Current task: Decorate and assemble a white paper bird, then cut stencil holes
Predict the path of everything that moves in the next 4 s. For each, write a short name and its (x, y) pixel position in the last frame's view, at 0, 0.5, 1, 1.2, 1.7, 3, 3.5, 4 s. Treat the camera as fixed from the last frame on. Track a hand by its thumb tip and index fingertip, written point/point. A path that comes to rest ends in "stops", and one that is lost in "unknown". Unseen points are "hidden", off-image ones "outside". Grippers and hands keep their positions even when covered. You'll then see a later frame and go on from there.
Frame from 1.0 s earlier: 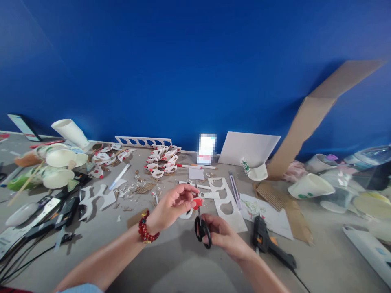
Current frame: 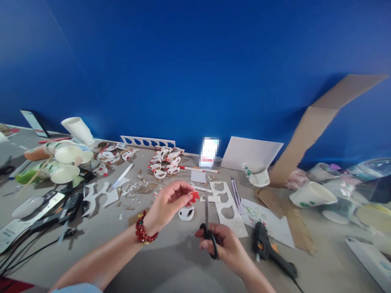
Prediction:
right hand: (202, 244)/(198, 238) (204, 248)/(202, 248) (202, 245)/(200, 248) (202, 241)/(201, 247) (202, 240)/(203, 247) (200, 235)/(207, 248) (197, 234)/(205, 246) (214, 251)/(213, 254)

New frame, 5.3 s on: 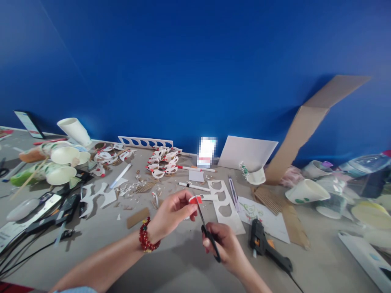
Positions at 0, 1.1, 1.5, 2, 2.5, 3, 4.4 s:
black-handled scissors: (205, 226) (201, 219) (213, 222) (218, 233) (219, 247) stops
red-colored paper piece: (195, 201) (190, 193) (185, 186) (188, 188) (190, 190) (184, 192) (184, 205)
left hand: (198, 205)/(194, 209) (194, 196)/(190, 201) (186, 189)/(185, 193) (189, 191)/(188, 195) (192, 194)/(190, 197) (185, 192)/(183, 196) (182, 207)/(185, 207)
right hand: (204, 239)/(209, 246) (198, 227)/(203, 237) (217, 232)/(222, 234) (224, 241)/(225, 244) (194, 196)/(195, 199) (195, 198)/(198, 203) (199, 199)/(202, 203)

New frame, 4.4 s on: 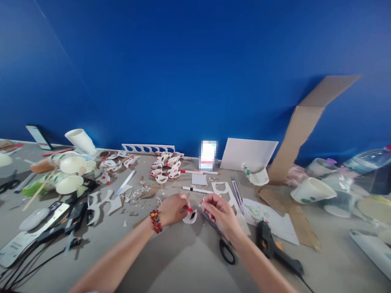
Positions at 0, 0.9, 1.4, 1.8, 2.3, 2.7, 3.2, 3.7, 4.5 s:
tiny red paper snippet: (201, 203) (201, 209) (200, 209) (201, 211) (201, 210) (201, 210) (199, 206) (197, 204) (200, 209)
left hand: (187, 211)/(189, 211) (201, 206)/(200, 209) (199, 207)/(199, 210) (199, 210)/(201, 212) (200, 210)/(201, 205) (201, 209)/(198, 214) (196, 204)/(196, 209) (194, 203)/(195, 207) (197, 204)/(196, 210)
right hand: (203, 202)/(206, 206) (202, 210)/(205, 214) (202, 209)/(203, 212) (204, 210)/(205, 215) (205, 212)/(206, 215) (206, 209)/(206, 216) (232, 247)/(231, 243) (235, 246)/(238, 247) (219, 256)/(232, 257)

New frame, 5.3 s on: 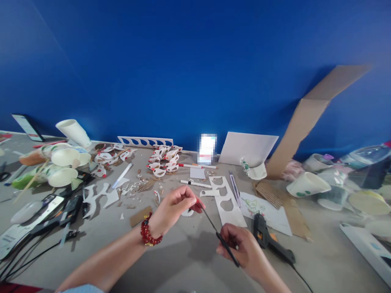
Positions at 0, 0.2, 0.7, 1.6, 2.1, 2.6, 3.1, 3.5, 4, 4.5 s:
black-handled scissors: (218, 233) (217, 232) (222, 237) (228, 242) (228, 243) (227, 243) (227, 242) (227, 241) (226, 239) (229, 246)
tiny red paper snippet: (199, 202) (198, 201) (198, 202) (199, 212) (199, 212) (199, 212) (200, 212) (199, 212) (199, 210) (203, 214)
left hand: (196, 198)/(195, 205) (197, 198)/(196, 205) (196, 197)/(196, 204) (200, 209)/(195, 212) (200, 209)/(195, 212) (200, 210)/(195, 212) (200, 209)/(195, 212) (200, 209)/(196, 212) (200, 207)/(197, 210) (203, 210)/(202, 214)
right hand: (212, 247)/(230, 247) (212, 248)/(230, 246) (225, 259)/(236, 251) (235, 260)/(247, 253) (232, 260)/(246, 253) (230, 261)/(246, 252) (230, 260)/(245, 252) (229, 259)/(245, 251) (230, 262)/(244, 252) (239, 269)/(246, 259)

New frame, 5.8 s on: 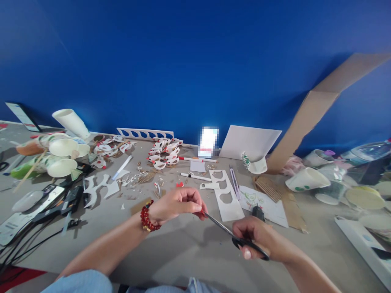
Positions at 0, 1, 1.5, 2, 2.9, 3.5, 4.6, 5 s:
black-handled scissors: (233, 237) (232, 231) (232, 229) (225, 220) (218, 212) (224, 201) (218, 217) (216, 238)
tiny red paper snippet: (203, 211) (203, 208) (201, 204) (204, 204) (206, 205) (207, 206) (200, 194) (202, 196)
left hand: (204, 207)/(199, 209) (202, 205)/(198, 208) (201, 201)/(198, 205) (204, 202)/(201, 207) (205, 201)/(202, 206) (205, 204)/(203, 209) (197, 192)/(197, 199) (199, 195)/(200, 202)
right hand: (242, 254)/(250, 245) (232, 252)/(248, 234) (234, 251)/(248, 237) (222, 234)/(231, 233) (219, 227)/(217, 221) (210, 208)/(218, 204) (220, 225)/(228, 227) (232, 251)/(228, 242)

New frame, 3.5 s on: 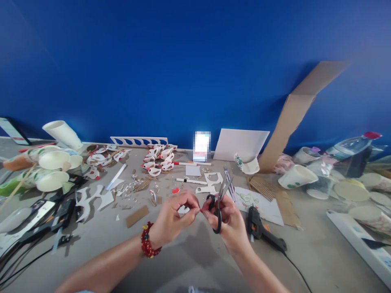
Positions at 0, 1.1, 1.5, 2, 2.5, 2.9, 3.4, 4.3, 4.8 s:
black-handled scissors: (218, 203) (215, 221) (214, 243) (211, 245) stops
tiny red paper snippet: (201, 210) (193, 199) (195, 201) (198, 213) (198, 216) stops
left hand: (198, 208)/(197, 213) (190, 197)/(190, 203) (193, 199)/(193, 207) (198, 212)/(197, 214) (196, 214)/(196, 217) (196, 213)/(195, 217) (196, 217)/(197, 220) (196, 218)/(196, 223) (193, 217)/(193, 221)
right hand: (203, 211)/(212, 207) (217, 229)/(224, 230) (230, 254)/(226, 245) (217, 222)/(219, 228) (204, 218)/(205, 221) (202, 216)/(202, 219) (204, 219)/(203, 222) (203, 219)/(202, 225) (208, 222)/(205, 219)

